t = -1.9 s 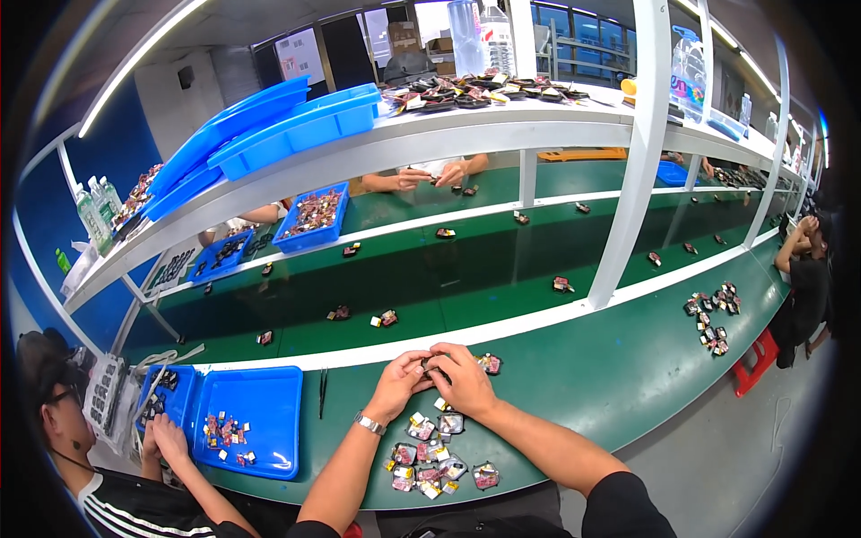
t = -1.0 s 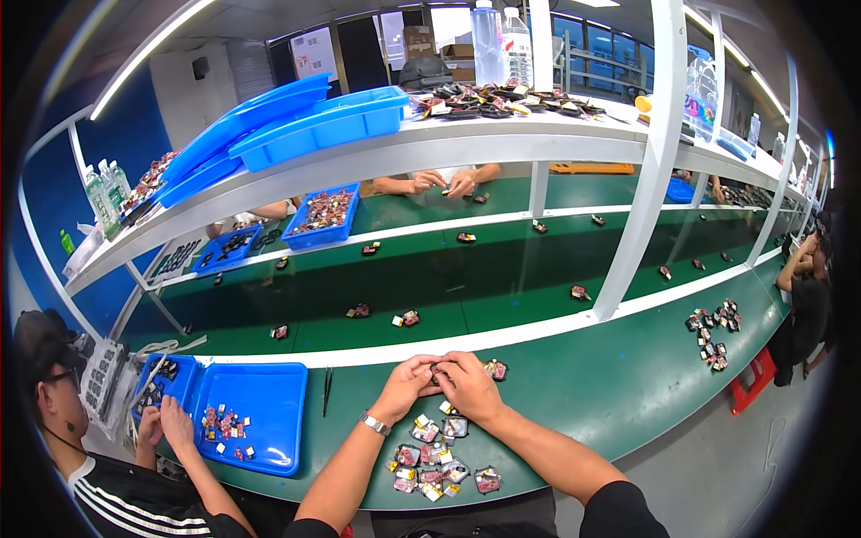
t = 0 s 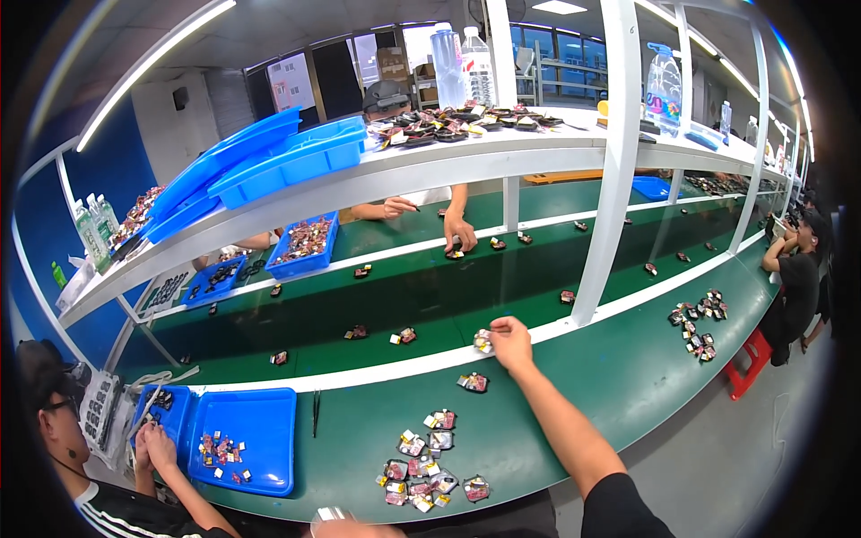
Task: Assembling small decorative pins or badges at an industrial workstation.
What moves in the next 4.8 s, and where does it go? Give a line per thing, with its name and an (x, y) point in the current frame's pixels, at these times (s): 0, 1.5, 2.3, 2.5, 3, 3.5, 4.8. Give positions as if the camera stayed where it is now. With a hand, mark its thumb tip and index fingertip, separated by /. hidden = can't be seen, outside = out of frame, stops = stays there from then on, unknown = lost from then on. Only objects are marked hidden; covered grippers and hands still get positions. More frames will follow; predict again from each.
small black module with red circuit board: (483, 342) (501, 323) stops
small black module with red circuit board: (404, 336) (427, 332) (409, 405) (410, 400) stops
left hand: outside outside (406, 390)/(420, 392) (407, 394)/(418, 383) (411, 401)/(417, 384) (408, 401)/(415, 391) (406, 400)/(411, 390)
right hand: (484, 334)/(490, 329) (425, 341)/(437, 329) (432, 408)/(412, 375) (429, 406)/(412, 387) (421, 400)/(419, 393) (420, 411)/(420, 405) (416, 408)/(410, 399)

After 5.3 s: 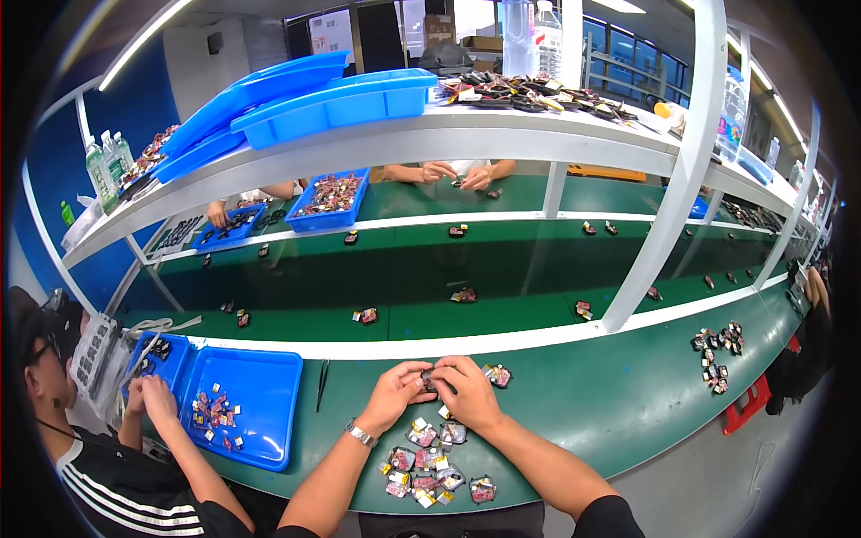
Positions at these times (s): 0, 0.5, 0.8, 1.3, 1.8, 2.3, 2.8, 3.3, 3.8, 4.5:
small black module with red circuit board: (429, 381) (427, 385) (430, 386) (441, 381) (439, 381) (510, 287) (533, 326) stops
small black module with red circuit board: (463, 296) (463, 296) (463, 296) (463, 296) (463, 296) (463, 296) (431, 363) (414, 407) (415, 395) (425, 398)
right hand: (436, 383)/(437, 375) (438, 383)/(438, 373) (435, 384)/(435, 377) (439, 380)/(441, 371) (438, 377)/(439, 369) (511, 302)/(519, 284) (470, 363)/(456, 323) (451, 397)/(437, 376) (441, 395)/(439, 389) (438, 398)/(437, 391)

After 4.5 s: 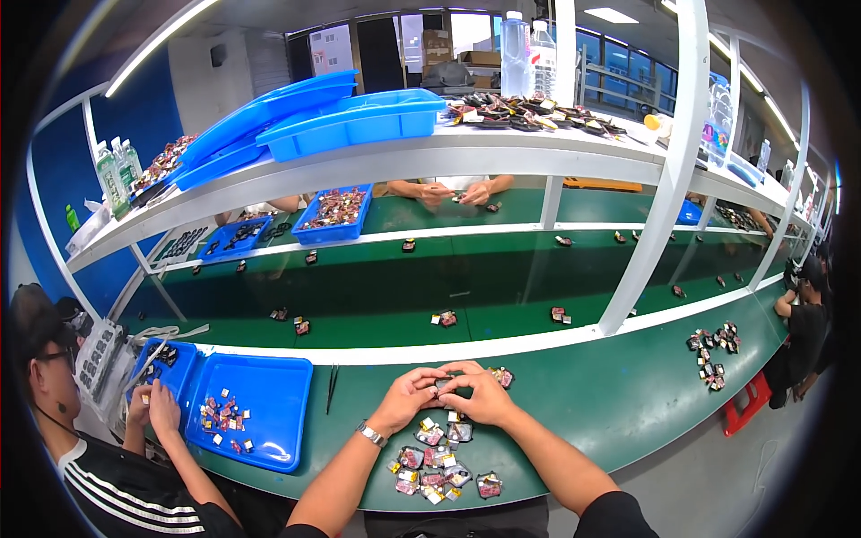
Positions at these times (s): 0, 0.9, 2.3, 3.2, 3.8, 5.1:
small black module with red circuit board: (441, 386) (442, 382) (437, 378) (444, 380) (445, 378) (475, 330)
small black module with red circuit board: (444, 319) (444, 319) (444, 319) (444, 319) (444, 319) (463, 366)
right hand: (446, 399)/(444, 393) (443, 393)/(442, 385) (446, 386)/(444, 377) (443, 385)/(445, 378) (446, 380)/(447, 372) (477, 374)/(474, 341)

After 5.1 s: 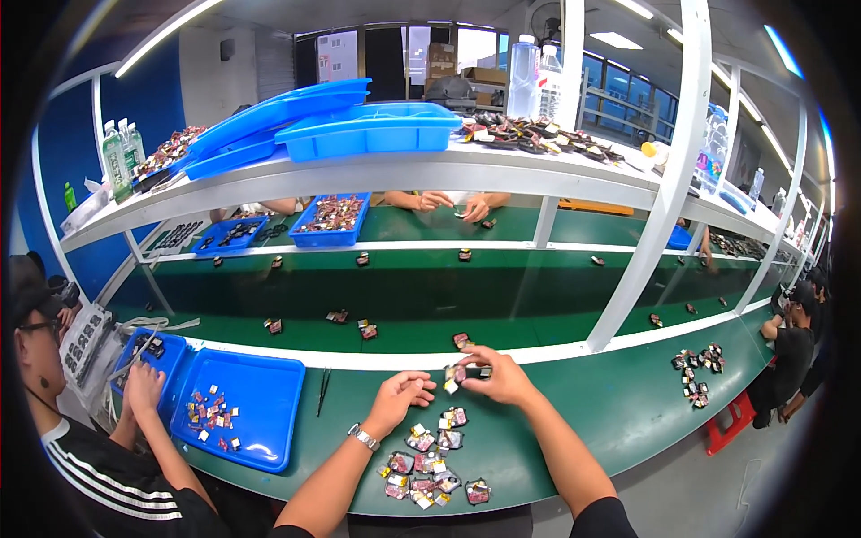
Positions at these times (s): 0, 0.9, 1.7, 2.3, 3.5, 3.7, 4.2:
small black module with red circuit board: (457, 374) (442, 386) (446, 384) (444, 385) stops
left hand: (421, 383)/(429, 380) (426, 394)/(432, 383) (426, 400)/(434, 382) (423, 393)/(432, 384) stops
right hand: (467, 384)/(466, 352) (443, 402)/(445, 395) (437, 399)/(437, 394) (435, 402)/(433, 395) (436, 393)/(434, 385) stops

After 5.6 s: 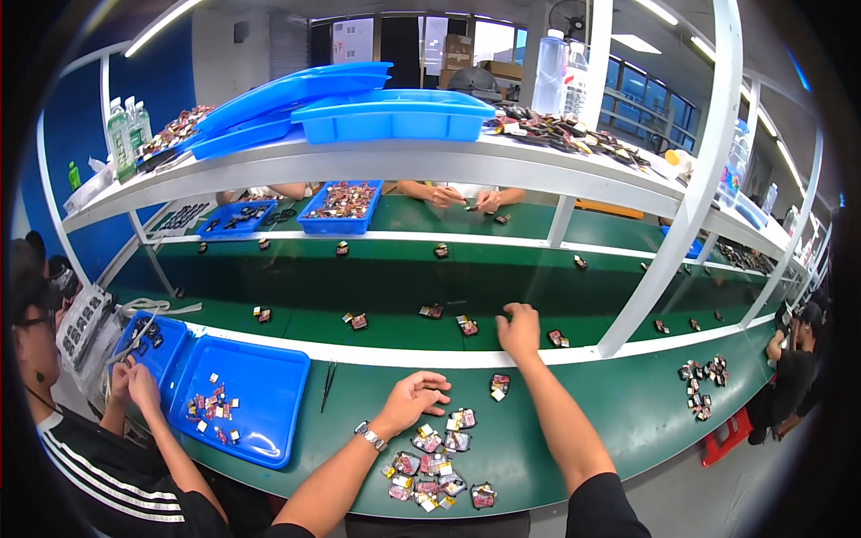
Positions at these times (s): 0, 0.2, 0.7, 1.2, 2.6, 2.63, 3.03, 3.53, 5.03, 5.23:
small black module with red circuit board: (467, 324) (475, 325) (452, 401) (458, 386) (460, 389) (459, 389) (461, 388) (460, 389) (454, 386) (451, 385)
right hand: (500, 321)/(508, 310) (471, 331)/(486, 314) (455, 404)/(442, 369) (448, 390)/(446, 376) (447, 401)/(446, 396) (447, 401)/(447, 397) (443, 399)/(443, 394) (439, 397)/(439, 391) (442, 393)/(441, 383) (443, 393)/(443, 384)

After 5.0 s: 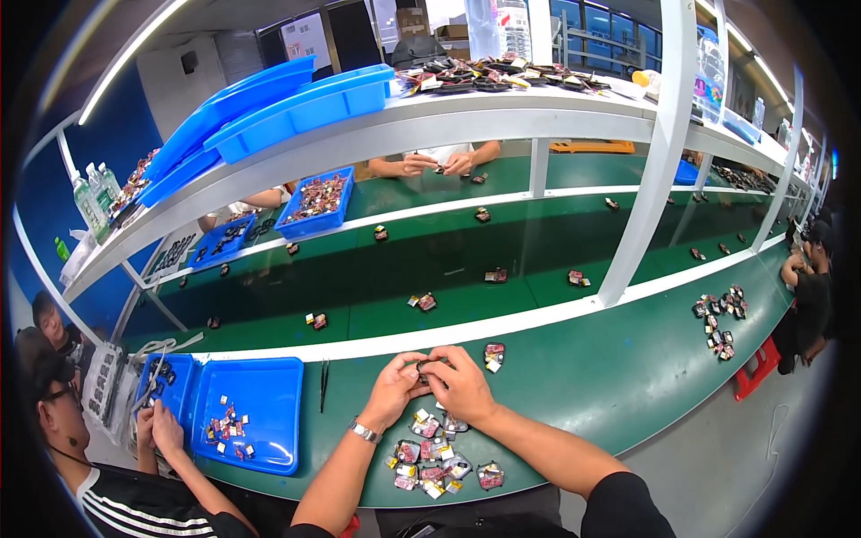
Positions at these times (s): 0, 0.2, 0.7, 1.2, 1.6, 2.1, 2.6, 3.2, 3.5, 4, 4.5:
small black module with red circuit board: (422, 373) (422, 371) (423, 372) (423, 374) (424, 372) (421, 374) (422, 371) (419, 367) (413, 352) (450, 307) (450, 307)
small black module with red circuit board: (495, 276) (495, 276) (495, 276) (495, 276) (495, 276) (495, 276) (495, 276) (495, 276) (495, 276) (516, 283) (525, 286)
left hand: (418, 369)/(424, 358) (418, 370)/(424, 358) (419, 371)/(425, 358) (419, 369)/(425, 359) (418, 370)/(425, 359) (420, 371)/(424, 360) (420, 374)/(424, 358) (418, 370)/(421, 354) (410, 362)/(407, 340) (415, 365)/(417, 347) (416, 368)/(421, 350)
right hand: (430, 376)/(426, 366) (431, 376)/(427, 367) (431, 380)/(428, 368) (433, 379)/(428, 367) (434, 379)/(428, 367) (431, 378)/(426, 367) (433, 378)/(428, 368) (427, 381)/(424, 364) (419, 361)/(414, 342) (531, 267)/(548, 256) (530, 292)/(540, 279)

